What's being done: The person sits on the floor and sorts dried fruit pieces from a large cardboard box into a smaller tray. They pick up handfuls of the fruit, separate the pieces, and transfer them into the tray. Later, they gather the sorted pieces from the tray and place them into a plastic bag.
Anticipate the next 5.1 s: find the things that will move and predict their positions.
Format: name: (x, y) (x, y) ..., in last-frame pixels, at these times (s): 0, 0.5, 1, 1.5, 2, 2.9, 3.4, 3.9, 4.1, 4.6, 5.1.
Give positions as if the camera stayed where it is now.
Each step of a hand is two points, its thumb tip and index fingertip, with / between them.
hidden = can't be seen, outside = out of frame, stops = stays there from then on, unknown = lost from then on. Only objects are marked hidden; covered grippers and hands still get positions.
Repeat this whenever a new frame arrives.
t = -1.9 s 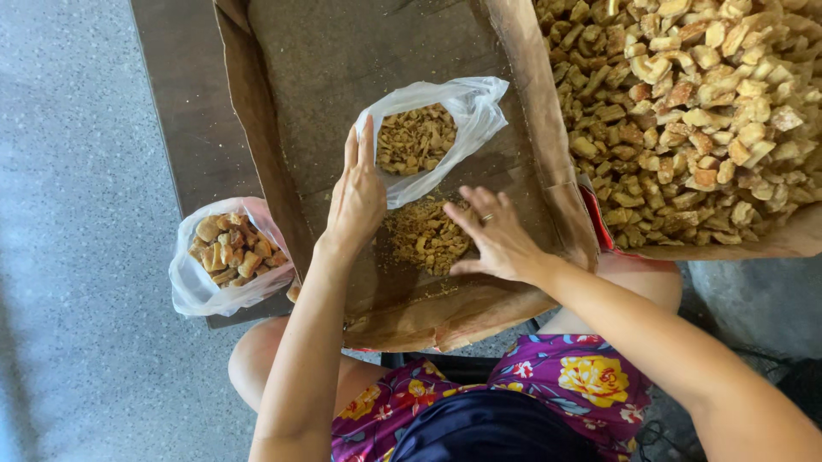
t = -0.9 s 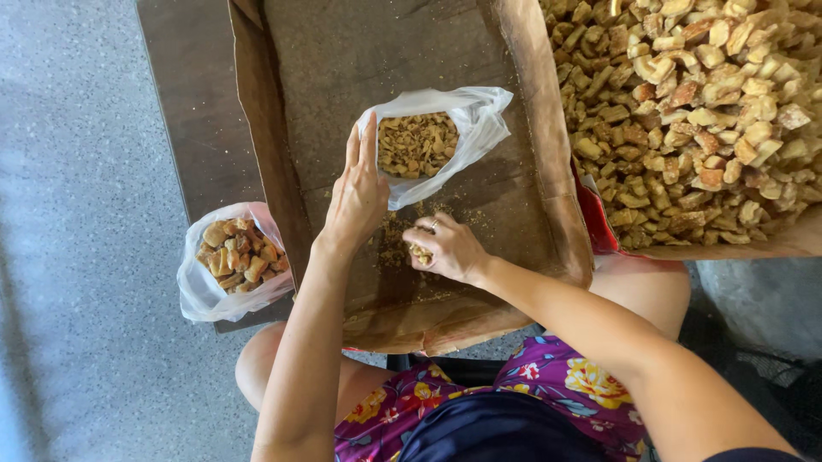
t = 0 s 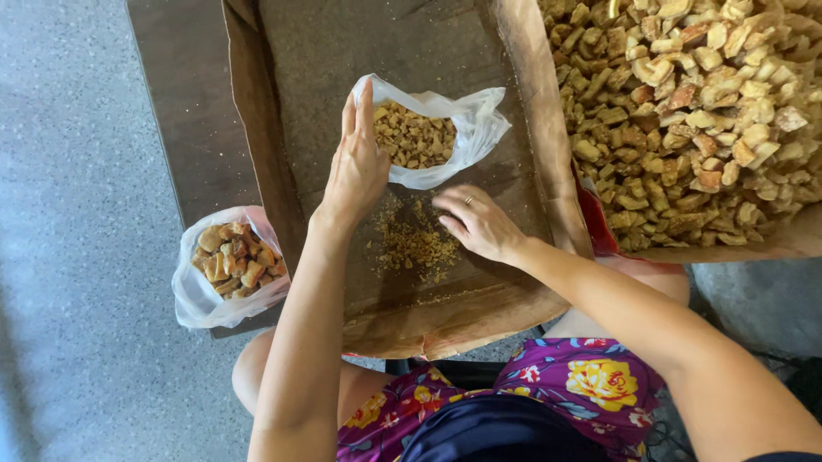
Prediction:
small pile of dried fruit crumbs: (415, 240) (417, 247) (415, 254) (406, 249) (421, 235) (435, 235) (436, 236) (428, 252) (425, 245) (427, 243) (431, 252)
left hand: (371, 154)/(358, 80) (373, 164)/(360, 92) (367, 162)/(357, 91) (371, 168)/(356, 97) (363, 167)/(354, 95) (366, 164)/(356, 86) (346, 190)/(328, 156) (369, 268)/(360, 234) (364, 266)/(358, 232) stops
right hand: (441, 214)/(438, 194) (392, 206)/(381, 184) (448, 293)/(424, 237) (393, 261)/(390, 248) (405, 230)/(416, 230) (390, 122)/(401, 122) (383, 257)/(369, 243) (416, 209)/(400, 199) (431, 228)/(422, 219) (451, 232)/(438, 220) (428, 249)/(426, 242)

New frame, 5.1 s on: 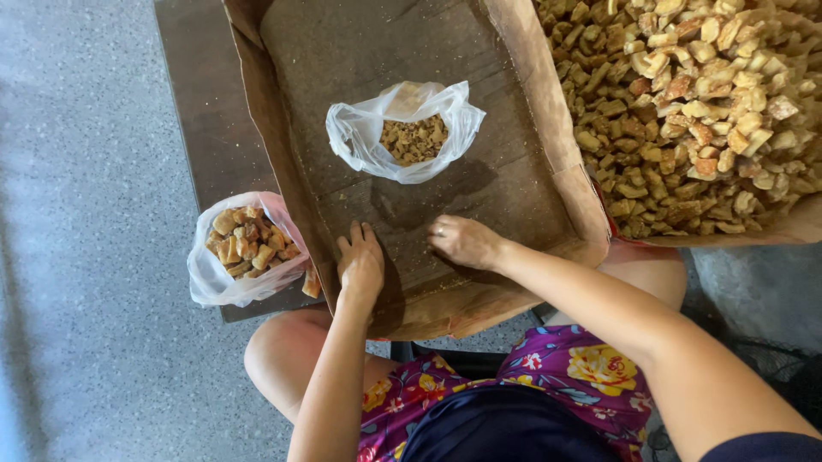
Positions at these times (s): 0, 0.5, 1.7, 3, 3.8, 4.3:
left hand: (368, 258)/(363, 224) (368, 258)/(363, 223) (374, 143)/(365, 110) (369, 189)/(348, 137) (377, 275)/(359, 229) (374, 273)/(357, 230)
right hand: (433, 241)/(430, 234) (435, 250)/(427, 232) (455, 220)/(447, 215) (459, 198)/(440, 189) (454, 235)/(443, 230) (438, 261)/(435, 261)

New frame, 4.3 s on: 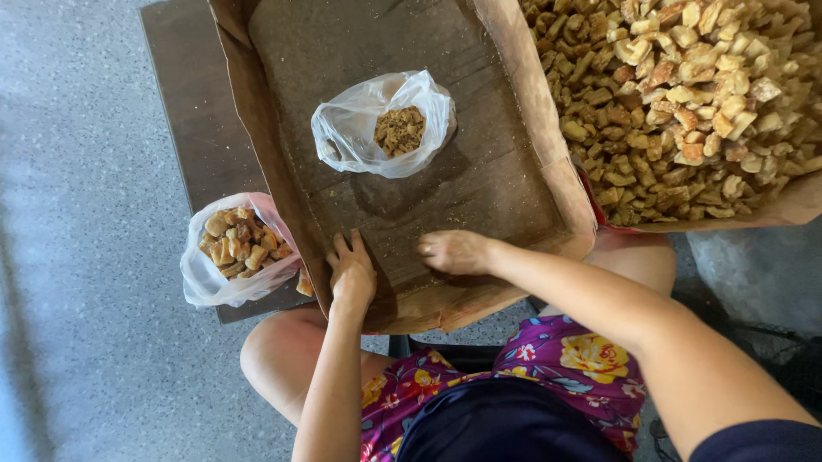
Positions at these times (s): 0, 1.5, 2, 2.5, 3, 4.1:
white plastic bag of small fruit bits: (385, 124) (385, 124) (394, 119) (383, 94) (158, 74) (200, 135)
left hand: (371, 273)/(352, 231) (345, 187)/(301, 156) (407, 174)/(342, 107) (337, 70)/(338, 63) (66, 71)/(87, 64) (422, 220)/(415, 194)
right hand: (434, 259)/(431, 259) (407, 143)/(399, 139) (402, 126)/(395, 123) (427, 92)/(411, 82) (458, 229)/(448, 176) (437, 205)/(437, 166)

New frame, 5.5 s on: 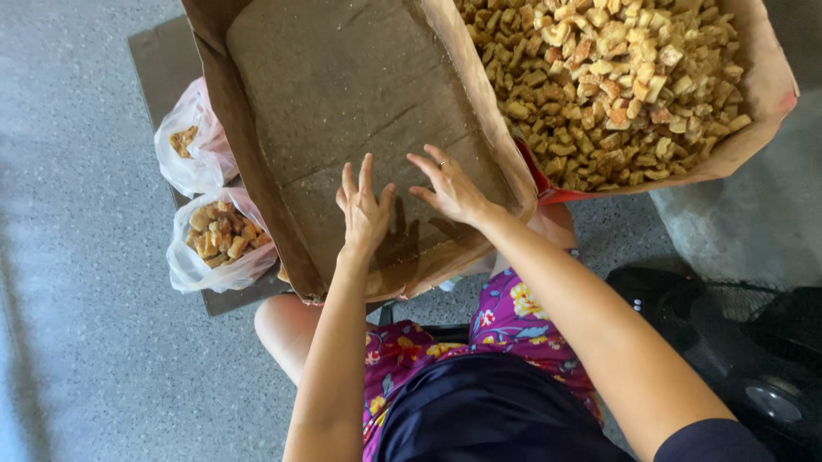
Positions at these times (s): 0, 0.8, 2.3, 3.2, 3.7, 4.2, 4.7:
left hand: (390, 191)/(366, 158) (476, 78)/(468, 38) (595, 48)/outside outside outside (628, 39)/outside outside
right hand: (413, 192)/(412, 155) (600, 12)/outside (586, 45)/(619, 23) outside outside (631, 28)/outside outside

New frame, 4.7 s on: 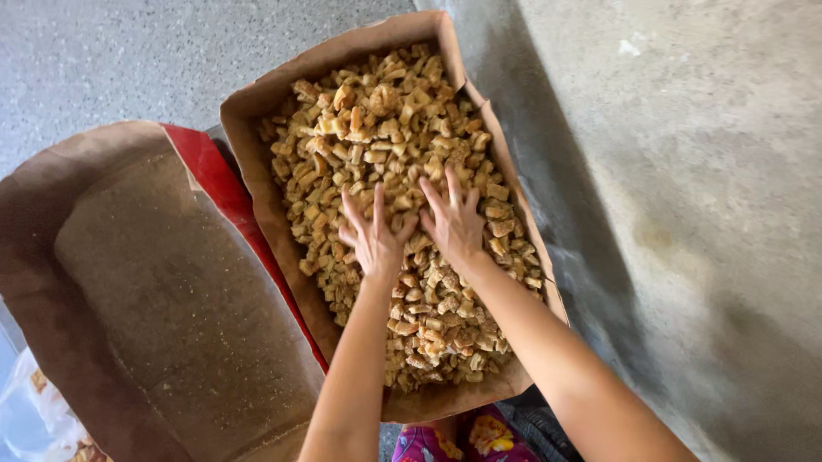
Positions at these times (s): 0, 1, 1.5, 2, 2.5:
left hand: (413, 223)/(376, 191) (426, 359)/(402, 329) (381, 383)/(375, 353) (364, 337)/(347, 310) (297, 289)/(262, 273)
right hand: (423, 219)/(426, 179) (436, 343)/(433, 312) (477, 347)/(472, 328) (461, 330)/(455, 309) (497, 212)/(514, 180)

